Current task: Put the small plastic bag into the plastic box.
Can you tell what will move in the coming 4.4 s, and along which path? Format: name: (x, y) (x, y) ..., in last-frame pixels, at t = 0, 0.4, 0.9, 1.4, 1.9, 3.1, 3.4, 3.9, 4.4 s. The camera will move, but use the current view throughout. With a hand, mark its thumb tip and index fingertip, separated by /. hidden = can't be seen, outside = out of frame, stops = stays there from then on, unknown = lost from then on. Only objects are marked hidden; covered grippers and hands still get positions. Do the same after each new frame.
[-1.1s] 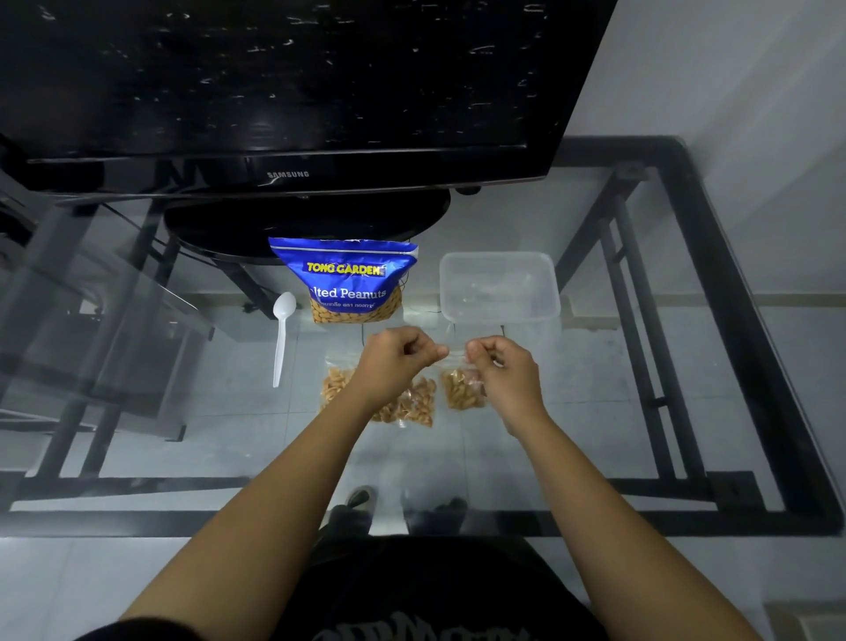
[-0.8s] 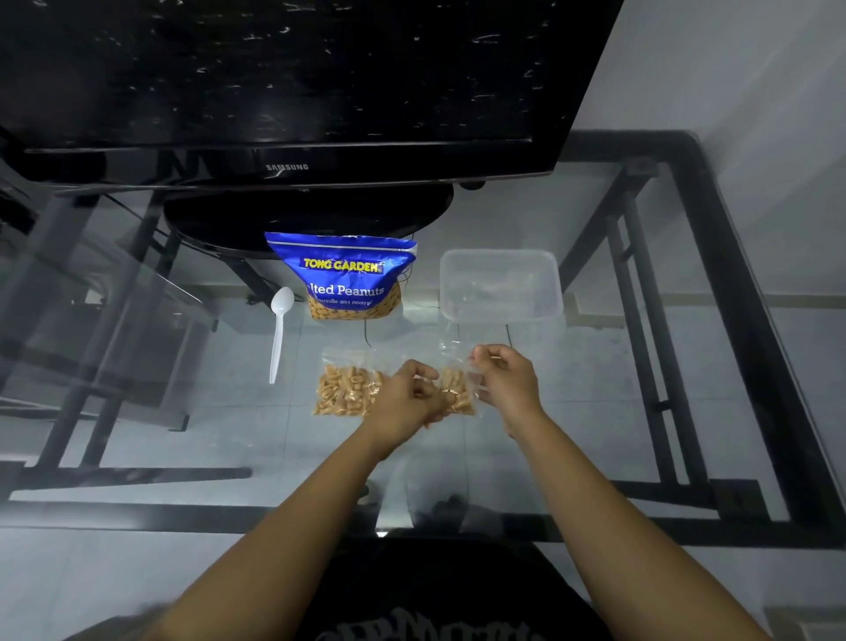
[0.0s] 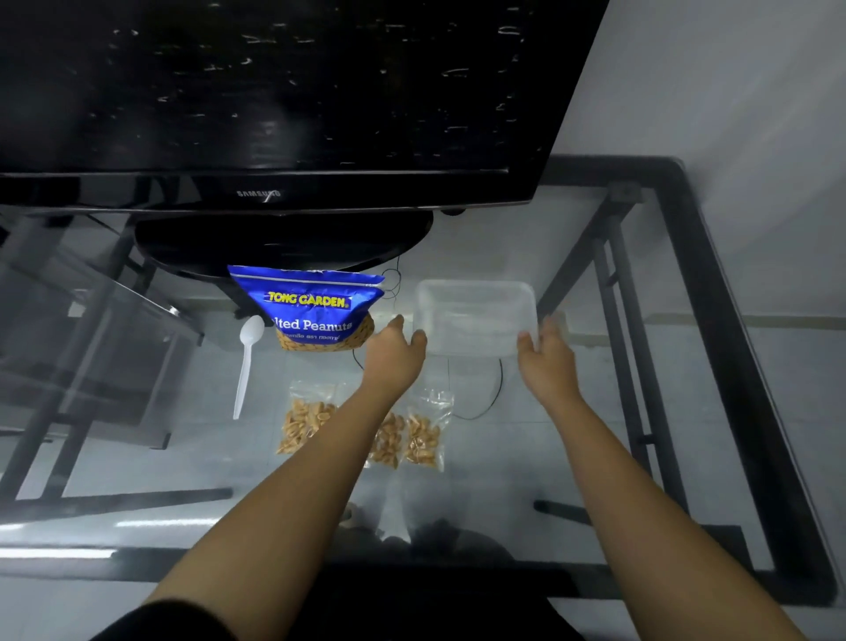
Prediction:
clear plastic lid: (476, 316) (471, 314) (611, 308) (588, 341) stops
small clear bag of peanuts: (424, 435) (424, 435) (424, 435) (424, 435) (423, 431) (481, 338) stops
small clear bag of peanuts: (387, 437) (387, 437) (387, 437) (387, 437) (392, 430) (449, 336) (443, 333) stops
small clear bag of peanuts: (325, 416) (325, 416) (325, 416) (325, 416) (325, 416) (325, 416) (325, 416) (342, 432) (441, 445)
small clear bag of peanuts: (297, 422) (297, 422) (297, 422) (297, 422) (297, 422) (297, 422) (297, 422) (311, 423) (412, 432)
left hand: (415, 331)/(404, 334) (416, 333)/(397, 315) (415, 332)/(402, 319) (403, 336)/(386, 323) (385, 435)/(377, 417) (428, 336)/(431, 311) (368, 358)/(371, 340) (322, 424)/(298, 419) (418, 438)/(408, 433)
right hand: (522, 333)/(544, 316) (522, 331)/(536, 312) (636, 342)/(664, 317) (609, 368)/(637, 350) (426, 445)/(434, 418) (499, 342)/(500, 327) (458, 347)/(456, 327) (341, 447)/(362, 410) (449, 455)/(455, 416)

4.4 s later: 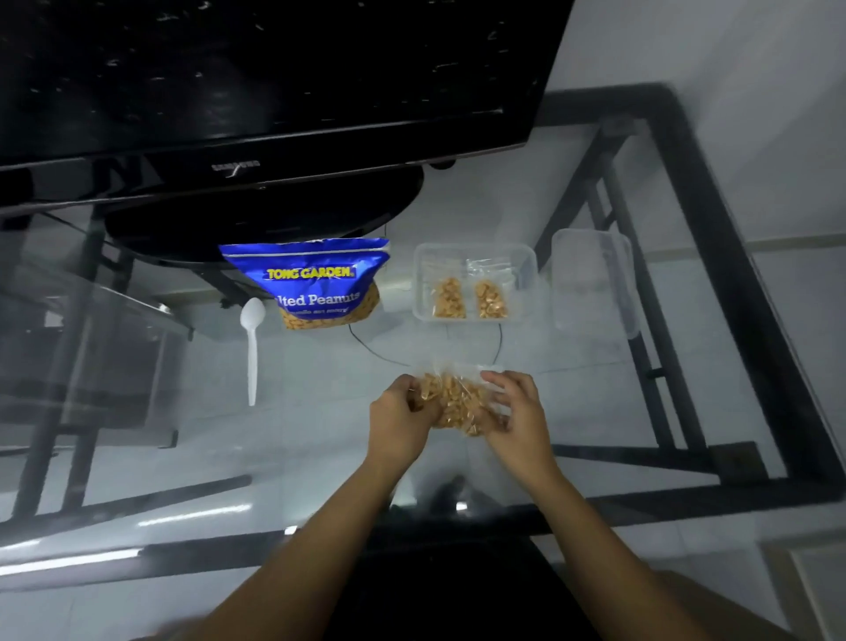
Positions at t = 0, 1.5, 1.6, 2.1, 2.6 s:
clear plastic lid: (595, 284) (593, 279) (597, 255) (505, 268) (481, 287)
small clear bag of peanuts: (467, 402) (498, 297) stops
small clear bag of peanuts: (434, 394) (458, 298) stops
left hand: (440, 399)/(429, 396) (419, 311)/(412, 287) (426, 307)/(409, 283) (432, 274)/(423, 260) (416, 304)/(408, 293)
right hand: (474, 411)/(475, 373) (582, 308)/(647, 286) (615, 285)/(671, 267) (565, 233)/(565, 219) (544, 279)/(547, 261)

